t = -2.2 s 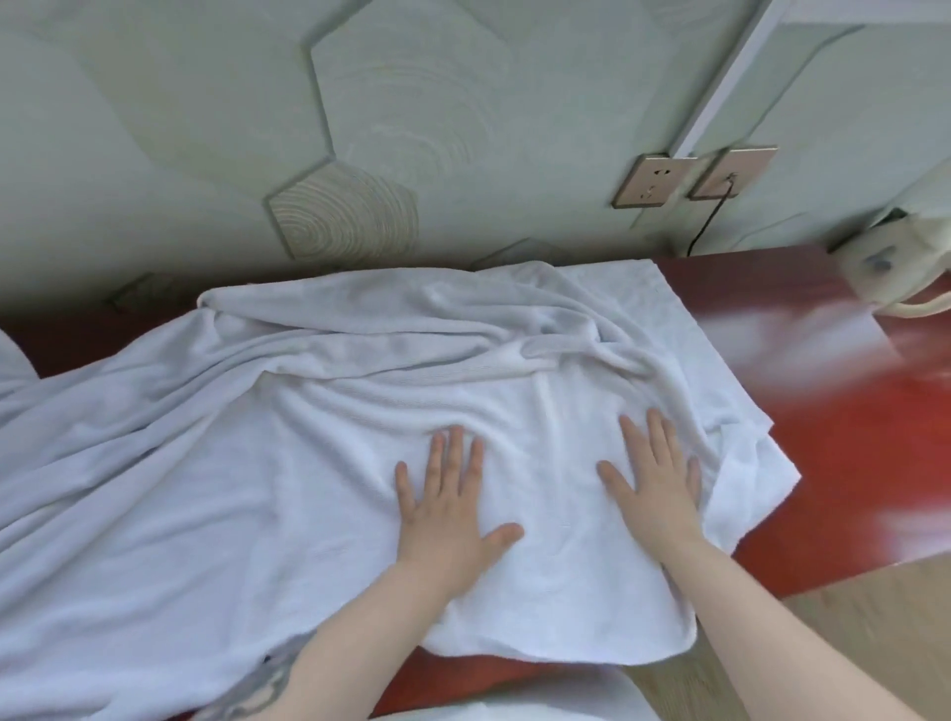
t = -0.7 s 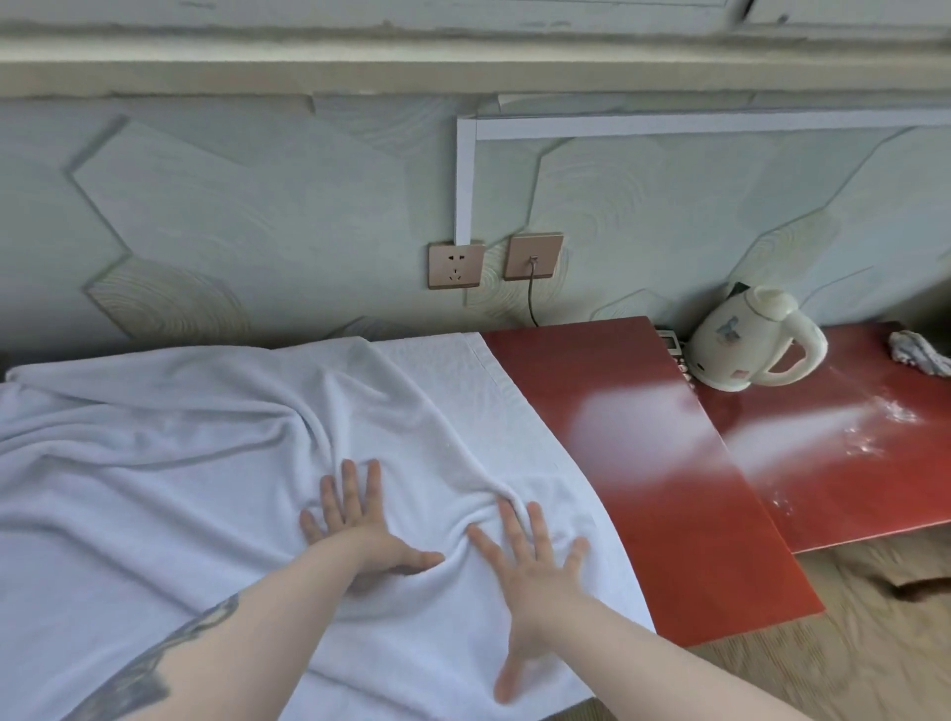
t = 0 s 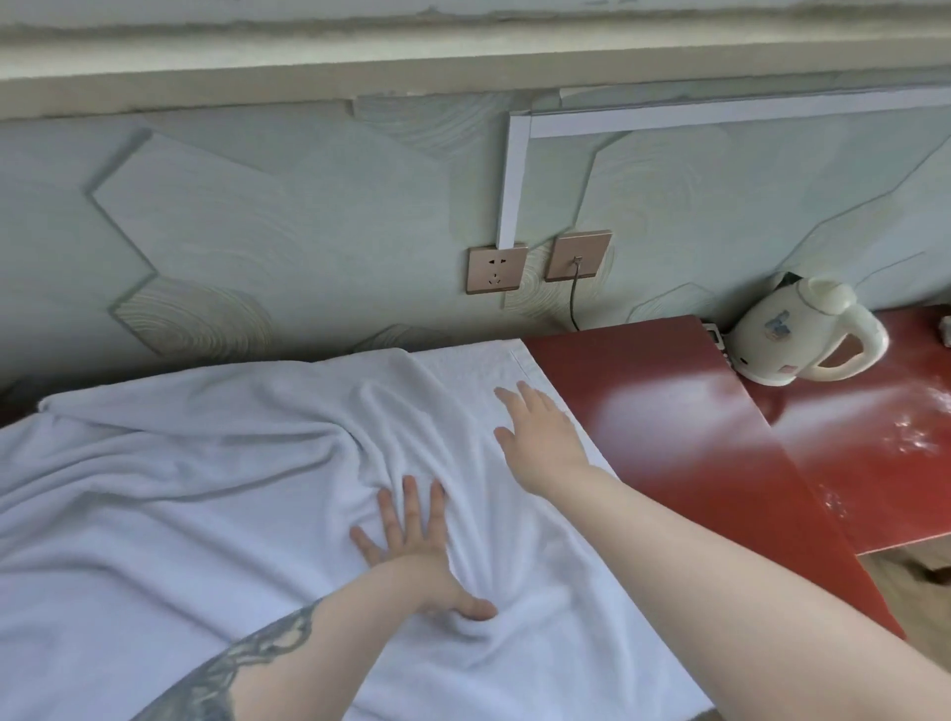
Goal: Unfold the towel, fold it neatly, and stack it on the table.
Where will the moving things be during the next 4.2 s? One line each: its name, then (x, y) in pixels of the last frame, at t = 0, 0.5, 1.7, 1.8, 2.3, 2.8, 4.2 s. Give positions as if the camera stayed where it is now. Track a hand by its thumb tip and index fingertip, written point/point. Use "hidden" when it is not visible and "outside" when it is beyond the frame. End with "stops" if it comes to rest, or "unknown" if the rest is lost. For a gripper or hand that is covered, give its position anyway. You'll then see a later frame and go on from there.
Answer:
white towel: (297, 513) (330, 514) (389, 566) (399, 569) (395, 584) (322, 631) outside
left hand: (494, 614)/(429, 485) (471, 528)/(417, 451) (559, 615)/(522, 551) (575, 628)/(527, 564) (549, 588)/(535, 533) outside/(428, 679) outside
right hand: (503, 424)/(500, 390) (601, 433)/(611, 400) (665, 541)/(662, 488) (682, 593)/(673, 531) (601, 623)/(592, 553) (505, 626)/(484, 562) outside

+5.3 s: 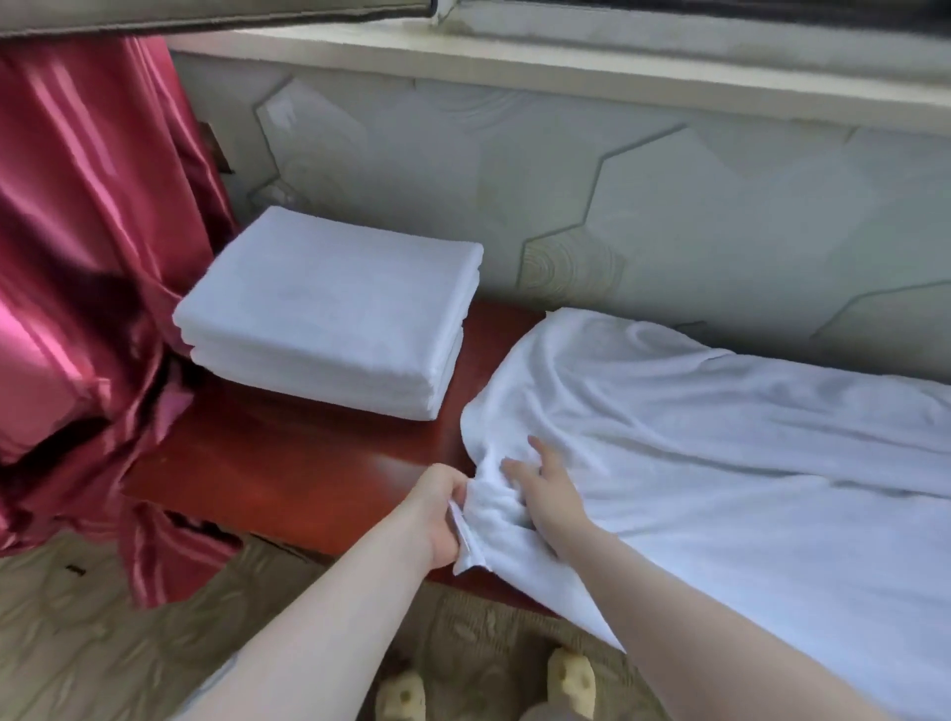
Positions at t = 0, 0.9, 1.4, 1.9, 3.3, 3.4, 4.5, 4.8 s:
white towel: (743, 491) (894, 526) outside outside outside outside outside outside
left hand: (473, 510)/(473, 493) (722, 490)/(713, 516) (920, 421)/outside outside outside outside outside outside
right hand: (506, 458)/(525, 434) (729, 401)/(699, 402) outside outside outside outside outside outside

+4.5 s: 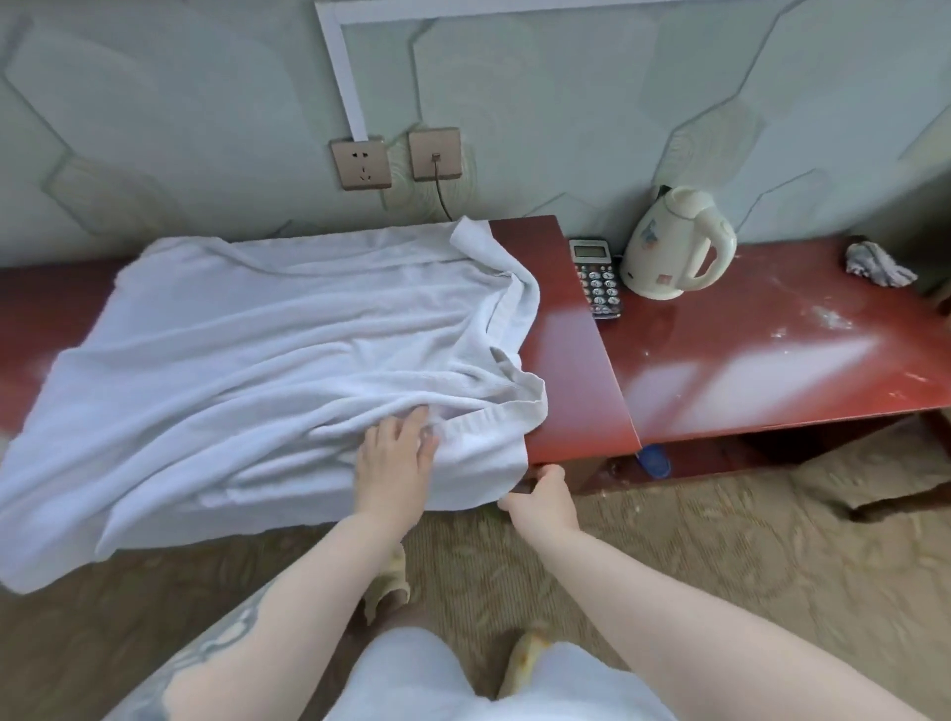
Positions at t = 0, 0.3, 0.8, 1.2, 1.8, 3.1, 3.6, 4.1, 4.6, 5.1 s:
white towel: (297, 372) (298, 382) (304, 392) (275, 400) (225, 410) (239, 401) (255, 403) (280, 398) (308, 391) (294, 396)
left hand: (429, 436)/(423, 406) (384, 456)/(368, 447) (401, 436)/(394, 448) (446, 432)/(432, 365) (401, 369)/(382, 319) (454, 386)/(480, 332) (448, 385)/(433, 364) (482, 433)/(474, 455) (426, 482)/(438, 467) (395, 492)/(412, 499)
right hand: (500, 497)/(527, 473) (478, 530)/(492, 512) (490, 489)/(493, 493) (487, 400)/(493, 388) (419, 400)/(459, 385) (465, 363)/(495, 376) (462, 390)/(461, 356) (525, 385)/(521, 381) (442, 446)/(400, 484) (458, 493)/(435, 508)

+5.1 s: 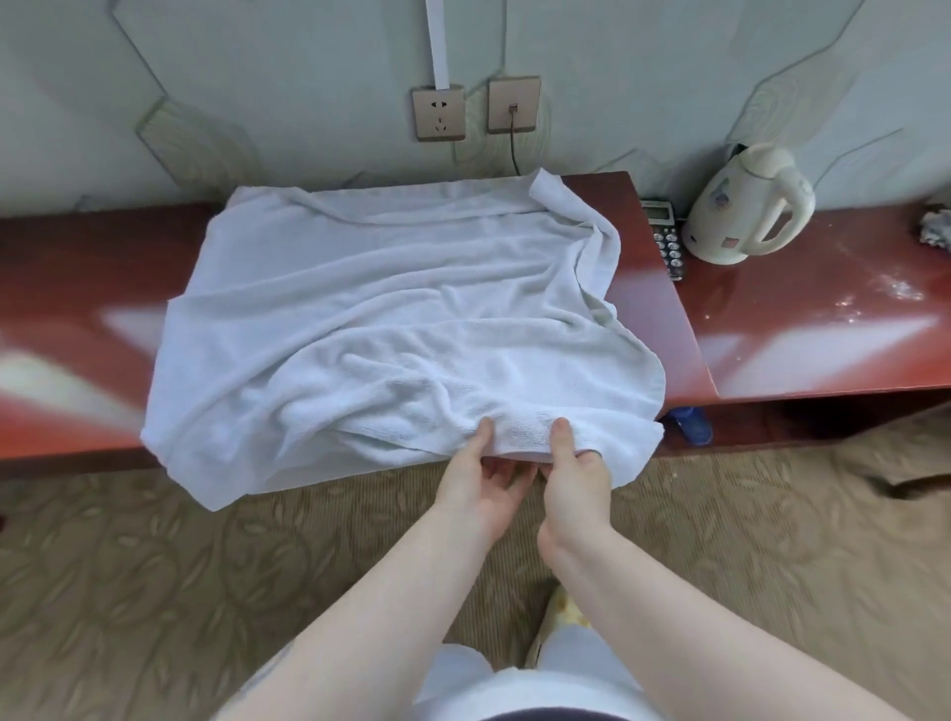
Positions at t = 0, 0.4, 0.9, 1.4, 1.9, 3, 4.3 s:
white towel: (409, 327) (403, 324) (381, 319) (391, 319) (406, 321) (377, 316) (351, 314)
left hand: (499, 420)/(513, 428) (436, 421)/(443, 426) (474, 368)/(492, 389) (511, 401)/(520, 412) (437, 382)/(452, 394) (359, 388)/(378, 393) (268, 416)/(297, 418)
right hand: (560, 422)/(539, 435) (574, 398)/(555, 412) (546, 342)/(529, 365) (556, 349)/(555, 360) (577, 357)/(579, 362) (441, 378)/(436, 377) (346, 384)/(345, 381)

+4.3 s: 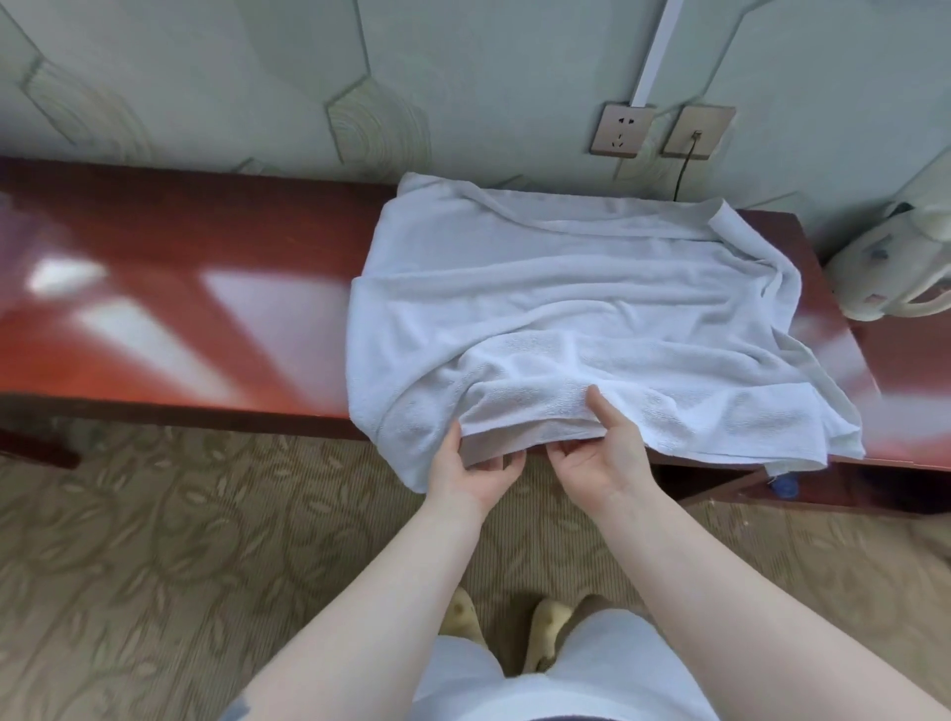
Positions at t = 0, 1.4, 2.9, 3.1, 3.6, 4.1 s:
white towel: (580, 320) (607, 339) (558, 344) (570, 342) stops
left hand: (471, 406)/(488, 412) (409, 412)/(408, 414) (307, 386)/(325, 372) (321, 415)/(349, 410) (394, 446)/(427, 478) (410, 395)/(476, 397)
right hand: (577, 389)/(563, 385) (579, 398)/(540, 401) (474, 411)/(476, 395) (469, 409)/(465, 390) (474, 407)/(471, 392) (487, 412)/(485, 396)

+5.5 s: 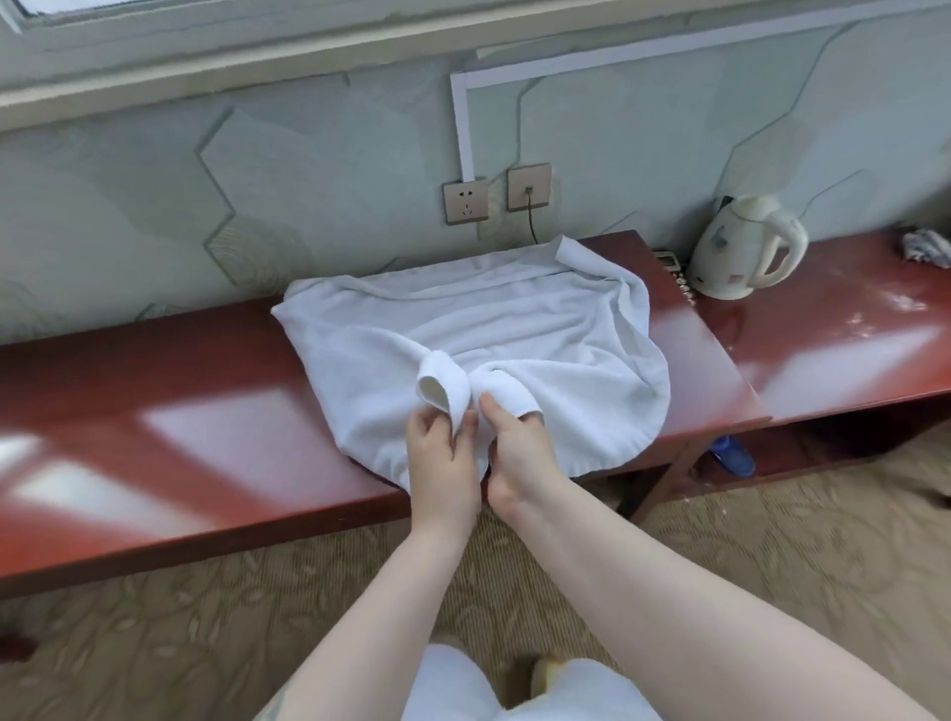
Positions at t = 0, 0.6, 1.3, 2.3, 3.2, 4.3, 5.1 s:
white towel: (475, 349) (474, 328) (443, 322) (493, 310) (491, 303) (484, 308) (496, 304)
left hand: (467, 408)/(473, 417) (440, 380)/(447, 393) (502, 319)/(510, 309) (538, 318)/(539, 342) (523, 312)/(529, 341) (558, 326)/(557, 338) (562, 314)/(565, 311)
right hand: (480, 395)/(475, 385) (510, 363)/(498, 365) (541, 348)/(546, 337) (581, 288)/(561, 315) (557, 318)/(561, 359) (562, 294)/(562, 335) (563, 284)/(548, 318)

